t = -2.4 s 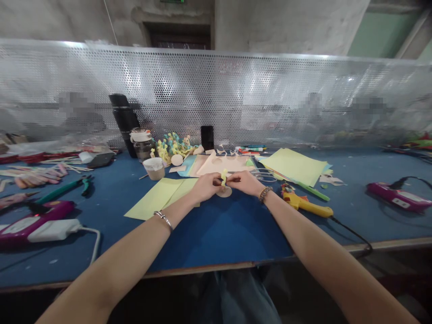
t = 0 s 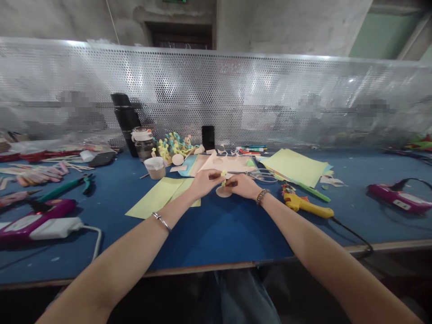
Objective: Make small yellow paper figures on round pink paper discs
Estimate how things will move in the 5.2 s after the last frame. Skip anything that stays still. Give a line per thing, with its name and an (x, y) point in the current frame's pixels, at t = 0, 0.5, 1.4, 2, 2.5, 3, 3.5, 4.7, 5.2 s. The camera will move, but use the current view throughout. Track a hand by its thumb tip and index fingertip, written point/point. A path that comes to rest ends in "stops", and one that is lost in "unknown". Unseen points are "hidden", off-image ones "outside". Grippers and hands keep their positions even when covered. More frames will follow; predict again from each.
small yellow paper figure: (223, 178) (225, 179) (223, 178) (224, 177) (225, 173) (231, 170) (225, 163) (220, 169) (224, 172)
round pink paper disc: (224, 192) (224, 192) (224, 192) (224, 192) (224, 192) (224, 192) (223, 183) stops
left hand: (225, 178)/(224, 179) (225, 178)/(224, 174) (226, 186)/(221, 188) (226, 184)/(223, 188) (230, 179)/(231, 176) (232, 179)/(233, 173) (229, 172)/(227, 167) (226, 175)/(225, 177) (228, 177)/(228, 180)
right hand: (224, 189)/(224, 189) (224, 191)/(224, 189) (226, 190)/(226, 188) (224, 173)/(223, 171) (228, 169)/(225, 167) (238, 165)/(231, 162) (230, 173)/(227, 172) (226, 179)/(224, 177) (228, 176)/(225, 175)

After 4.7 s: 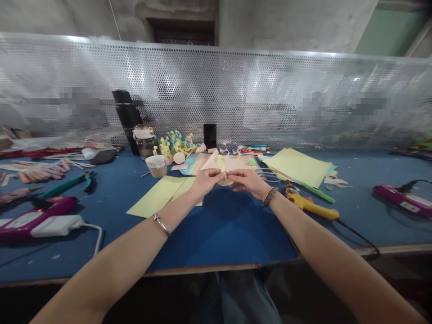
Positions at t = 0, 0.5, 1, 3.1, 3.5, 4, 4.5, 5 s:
small yellow paper figure: (222, 167) (226, 171) (228, 172) (156, 154) stops
round pink paper disc: (226, 181) (228, 182) (229, 186) hidden hidden hidden (159, 164) (159, 164)
small brown cup with white lid: (157, 166) (157, 166) (157, 166) (130, 168) (121, 174) (121, 174) (127, 172) (180, 165)
left hand: (228, 174)/(227, 176) (230, 176)/(230, 179) (230, 180)/(231, 180) (170, 162)/(165, 162) (173, 163)/(167, 162) (165, 156)/(155, 148) (142, 171)/(124, 157) (182, 179)/(190, 164)
right hand: (228, 178)/(226, 177) (230, 175)/(227, 174) (230, 175)/(227, 175) (232, 173)/(229, 170) (231, 172)/(227, 171) (231, 173)/(227, 171) (251, 157)/(247, 154) (253, 158)/(250, 155)

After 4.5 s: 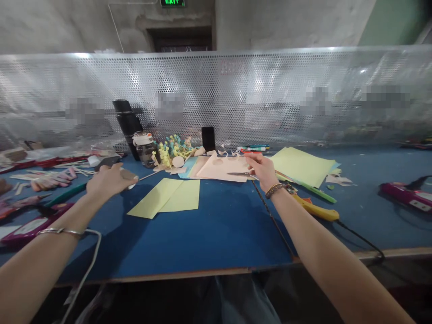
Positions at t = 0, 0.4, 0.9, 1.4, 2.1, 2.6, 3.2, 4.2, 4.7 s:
small brown cup with white lid: (126, 178) (177, 169) (168, 170) (166, 174) stops
silver scissors: (248, 174) (248, 174) (249, 174) (251, 175) (256, 156) (271, 148) (249, 161) (247, 157) (240, 159)
pink paper sheet with round cutouts: (220, 168) (220, 168) (220, 168) (223, 168) (218, 162) (219, 177) (218, 180) (208, 149) (187, 145)
left hand: (141, 177)/(124, 164) (179, 183)/(187, 167) (198, 165)/(199, 159) (205, 169)/(205, 170) (190, 161)/(188, 162) (188, 161)/(187, 161) (190, 157)/(190, 152) (212, 170)/(208, 166) (193, 160)/(189, 158)
right hand: (246, 158)/(243, 156) (249, 159)/(246, 157) (259, 170)/(253, 164) (262, 178)/(257, 175) (254, 166)/(255, 167) (255, 153)/(262, 153) (239, 169)/(246, 165) (231, 163)/(241, 166) (234, 164)/(234, 175)

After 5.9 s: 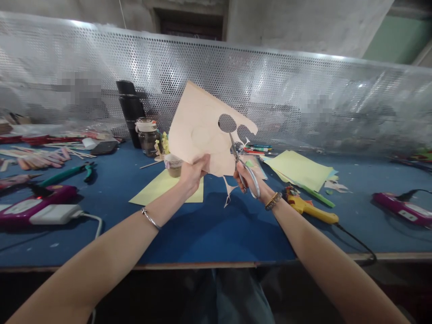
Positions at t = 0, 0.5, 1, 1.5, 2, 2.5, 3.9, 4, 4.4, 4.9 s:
left hand: (211, 156)/(206, 153) (210, 155)/(206, 152) (207, 154)/(204, 151) (206, 153)/(202, 151) (203, 151)/(199, 147) (201, 149)/(198, 148) (203, 150)/(202, 150) (203, 150)/(202, 151) (202, 149)/(201, 149) (198, 147)/(197, 146)
right hand: (237, 162)/(236, 178) (237, 162)/(239, 179) (234, 164)/(238, 180) (230, 165)/(237, 179) (231, 166)/(237, 180) (230, 169)/(237, 180) (234, 163)/(238, 180) (234, 163)/(238, 180) (234, 164)/(239, 181) (231, 167)/(239, 181)

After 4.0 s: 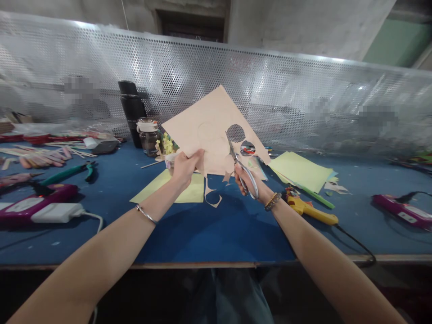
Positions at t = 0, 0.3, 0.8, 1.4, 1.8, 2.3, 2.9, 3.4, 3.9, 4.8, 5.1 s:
pink paper sheet with round cutouts: (212, 135) (212, 134) (210, 135) (208, 136) (207, 136) (207, 138) (209, 138) (214, 139) (216, 140) (223, 143) (219, 141)
left hand: (204, 150)/(203, 151) (203, 149)/(201, 149) (199, 148)/(198, 146) (195, 147)/(193, 145) (193, 143)/(191, 142) (189, 142)/(187, 143) (192, 144)/(190, 143) (195, 146)/(193, 149) (195, 145)/(192, 147) (216, 151)/(217, 165) (210, 150)/(212, 157)
right hand: (234, 163)/(238, 181) (234, 165)/(239, 181) (232, 167)/(239, 182) (229, 170)/(236, 182) (228, 173)/(236, 183) (227, 176)/(236, 186) (230, 172)/(236, 184) (232, 170)/(239, 185) (232, 175)/(239, 186) (240, 160)/(242, 178) (230, 167)/(233, 184)

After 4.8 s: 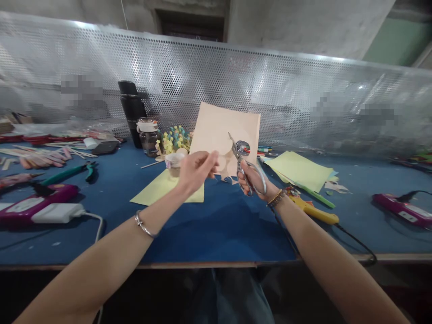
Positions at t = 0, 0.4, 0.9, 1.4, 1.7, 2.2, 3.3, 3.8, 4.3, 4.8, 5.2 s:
silver scissors: (240, 158) (230, 164) (228, 165) (229, 165) (230, 166) (229, 168) (227, 171) (230, 169) (229, 168) stops
pink paper sheet with round cutouts: (223, 142) (219, 141) (215, 142) (213, 139) (215, 140) (214, 141) (199, 132) (191, 134) (210, 136) (214, 136) (214, 136)
left hand: (216, 151)/(217, 165) (211, 149)/(212, 157) (210, 156)/(210, 156) (209, 155)/(209, 156) (209, 155)/(209, 155) (206, 150)/(205, 155) (194, 144)/(191, 148) (197, 143)/(195, 143) (205, 147)/(204, 149) (209, 150)/(206, 152) (210, 150)/(208, 154)
right hand: (240, 159)/(242, 178) (231, 167)/(234, 184) (229, 168)/(232, 185) (229, 170)/(233, 185) (229, 171)/(234, 185) (228, 173)/(236, 187) (229, 174)/(234, 190) (233, 171)/(235, 189) stops

